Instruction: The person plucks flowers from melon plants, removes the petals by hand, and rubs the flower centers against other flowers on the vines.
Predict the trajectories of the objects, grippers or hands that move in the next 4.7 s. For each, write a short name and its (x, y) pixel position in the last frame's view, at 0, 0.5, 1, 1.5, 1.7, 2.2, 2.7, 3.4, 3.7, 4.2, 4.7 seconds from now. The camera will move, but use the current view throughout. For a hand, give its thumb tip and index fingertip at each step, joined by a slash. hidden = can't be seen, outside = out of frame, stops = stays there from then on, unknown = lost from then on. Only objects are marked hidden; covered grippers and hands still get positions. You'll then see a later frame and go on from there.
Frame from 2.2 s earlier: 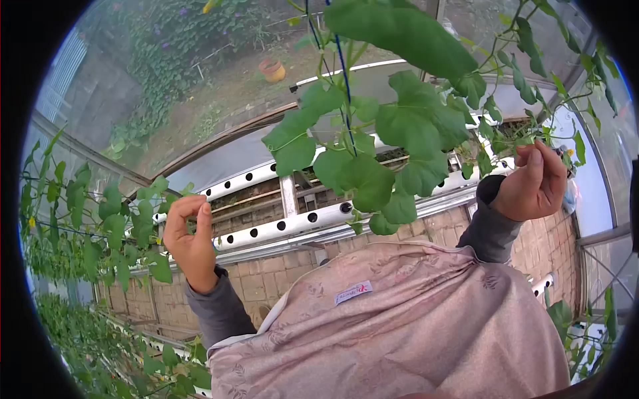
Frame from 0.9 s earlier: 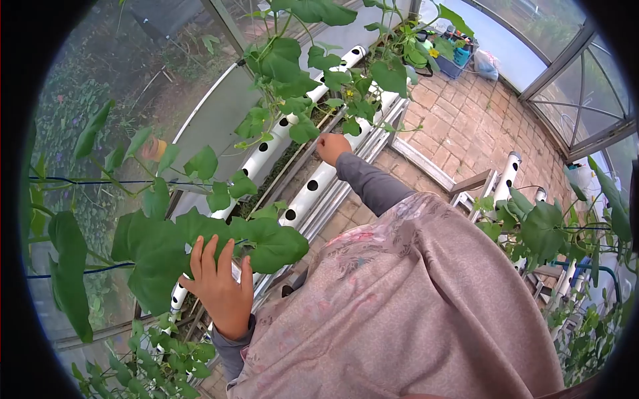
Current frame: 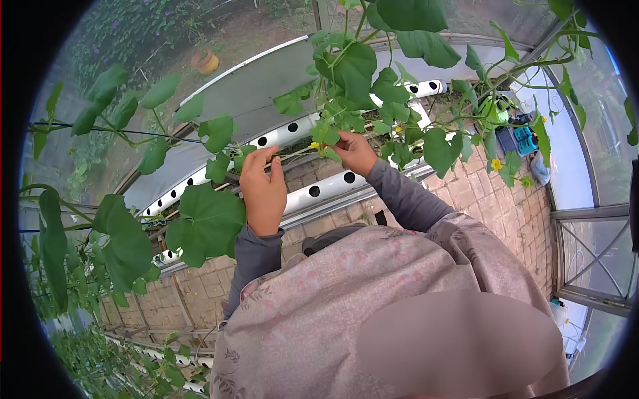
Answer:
small yellow melon flower: (315, 146) (309, 155) (285, 158) (255, 163) (220, 174) (159, 203) (124, 197) (125, 203) (124, 206) (92, 186) (88, 189)
left hand: (282, 162)/(280, 151) (313, 162)/(315, 163) (301, 159)/(307, 161) (261, 179)/(257, 180) (213, 214)/(195, 213) (148, 252)/(128, 261) (115, 241)/(95, 240) (103, 243)/(100, 235) (108, 244)/(106, 234) (97, 229)/(79, 224) (94, 233)/(64, 221)
right hand: (328, 147)/(324, 142) (323, 160)/(324, 156) (311, 153)/(308, 149) (319, 133)/(316, 127) (264, 150)/(254, 144) (141, 226)/(140, 218) (108, 221)/(106, 204) (100, 225)/(99, 209) (101, 220)/(107, 214) (61, 191)/(77, 193) (62, 202)/(77, 203)

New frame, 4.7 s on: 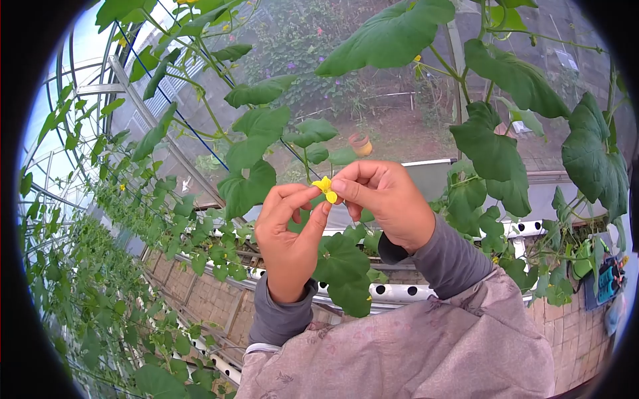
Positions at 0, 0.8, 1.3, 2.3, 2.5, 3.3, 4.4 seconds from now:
small yellow melon flower: (326, 189) (288, 200) (261, 212) (260, 214) (262, 216) (278, 223) (287, 229)
left hand: (326, 207)/(316, 189) (288, 213)/(279, 205) (261, 226)/(251, 222) (259, 226)/(260, 222) (263, 226)/(264, 222) (277, 233)/(275, 229) (288, 234)/(286, 226)
right hand: (337, 184)/(334, 190) (293, 202)/(296, 202) (271, 215)/(273, 214) (263, 218)/(266, 216) (265, 223)/(268, 219) (281, 225)/(285, 223) (299, 224)/(299, 219)

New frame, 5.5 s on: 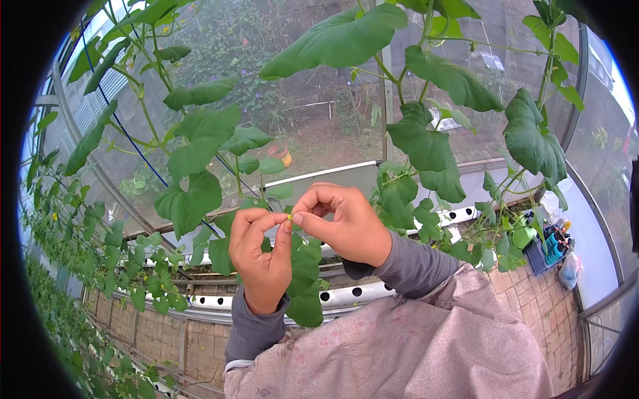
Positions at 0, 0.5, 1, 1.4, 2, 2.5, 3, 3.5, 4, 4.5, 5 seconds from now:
small yellow melon flower: (290, 216) (334, 195) (347, 194) (343, 202) (332, 209) (328, 210) (325, 211) (327, 209) (314, 209) (315, 214) (313, 219)
left hand: (286, 224)/(281, 218) (331, 202)/(327, 196) (344, 200)/(339, 195) (339, 207)/(333, 199) (328, 215)/(326, 207) (327, 217)/(324, 208) (323, 215)/(318, 212) (328, 220)/(326, 219) (313, 214)/(317, 211) (313, 221)/(316, 217) (309, 223)/(311, 221)
right hand: (298, 219)/(298, 219) (340, 198)/(341, 198) (354, 196)/(354, 197) (350, 203)/(351, 203) (339, 211)/(342, 209) (335, 212)/(335, 212) (333, 213)/(334, 214) (333, 208)/(334, 207) (327, 222)/(327, 209) (325, 218)/(326, 211) (320, 224)/(326, 218)

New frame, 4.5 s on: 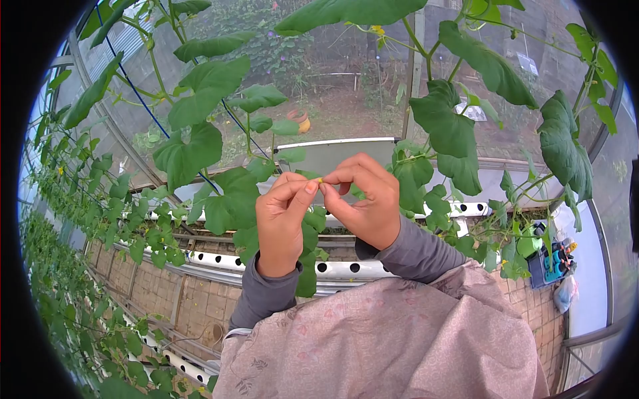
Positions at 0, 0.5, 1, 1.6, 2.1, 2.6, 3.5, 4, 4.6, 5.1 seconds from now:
small yellow melon flower: (318, 181) (315, 186) (314, 186) (293, 88) hidden hidden hidden hidden hidden hidden
left hand: (314, 188)/(319, 185) (310, 189)/(312, 188) (309, 187)/(311, 186) (272, 150)/(265, 184) unknown
right hand: (328, 187)/(330, 180) (322, 192)/(329, 186) (320, 192)/(326, 183) (299, 87)/(298, 87) unknown

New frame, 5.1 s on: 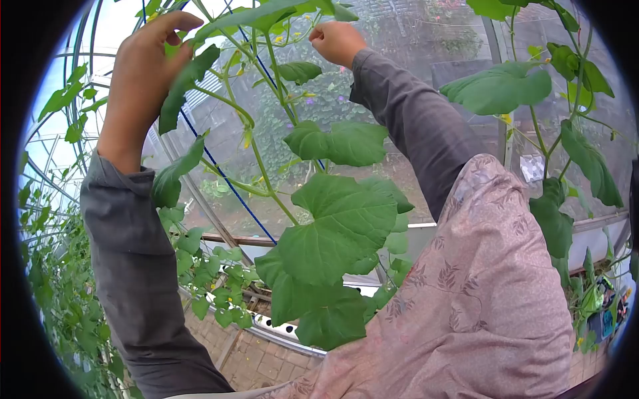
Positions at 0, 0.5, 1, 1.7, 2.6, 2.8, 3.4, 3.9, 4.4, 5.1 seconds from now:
leafy melon vine shoot with buds: (321, 14) (321, 14) (321, 14) (321, 14) (318, 6) (326, 23) (388, 128) (324, 130) (324, 130) (366, 104)
left hand: (189, 42)/(194, 25) (179, 81)/(186, 64) (178, 82)/(179, 65) (168, 91)/(168, 79) (153, 111)/(153, 90) (160, 104)/(158, 84) (168, 98)/(173, 76) (179, 109)/(177, 95) (170, 119)/(173, 96) (123, 93)/(136, 77)
right hand: (315, 40)/(311, 39) (264, 46)/(279, 47) (282, 43)/(292, 38) (327, 26)/(328, 31) (333, 3)/(323, 1) (330, 2)/(322, 3) (404, 131)/(395, 137) (384, 117)/(379, 115) (340, 104)/(343, 92) (367, 110)/(369, 110)

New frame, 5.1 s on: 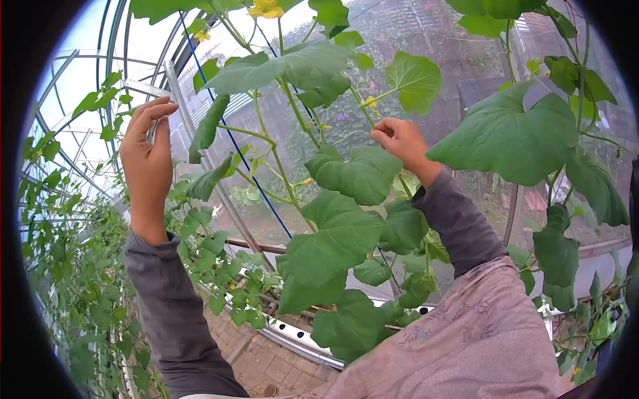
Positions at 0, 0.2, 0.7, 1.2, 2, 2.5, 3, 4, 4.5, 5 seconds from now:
small yellow melon flower: hidden hidden hidden hidden hidden hidden (423, 285) (420, 285) (418, 285) (387, 285)
leafy melon vine shoot with buds: (374, 128) (373, 122) (336, 140) (387, 139) (382, 176) (376, 174) (353, 187) (380, 186) (389, 213) (389, 213)
left hand: (163, 119)/(172, 107) (184, 94)/(186, 91) (205, 119)/(238, 114) (139, 185)/(130, 171) (374, 145)/(376, 144) (359, 140)/(366, 140) (340, 141)/(347, 136) (342, 143)/(346, 140) (404, 288)/(408, 268) (385, 287)/(387, 282)
right hand: (374, 134)/(377, 134) (372, 129)/(376, 126) (327, 153)/(332, 150) (381, 143)/(385, 147) (395, 138)/(393, 132) (369, 134)/(372, 128) (432, 273)/(428, 269) (441, 275)/(445, 277) (432, 276)/(428, 278) (402, 286)/(403, 276)

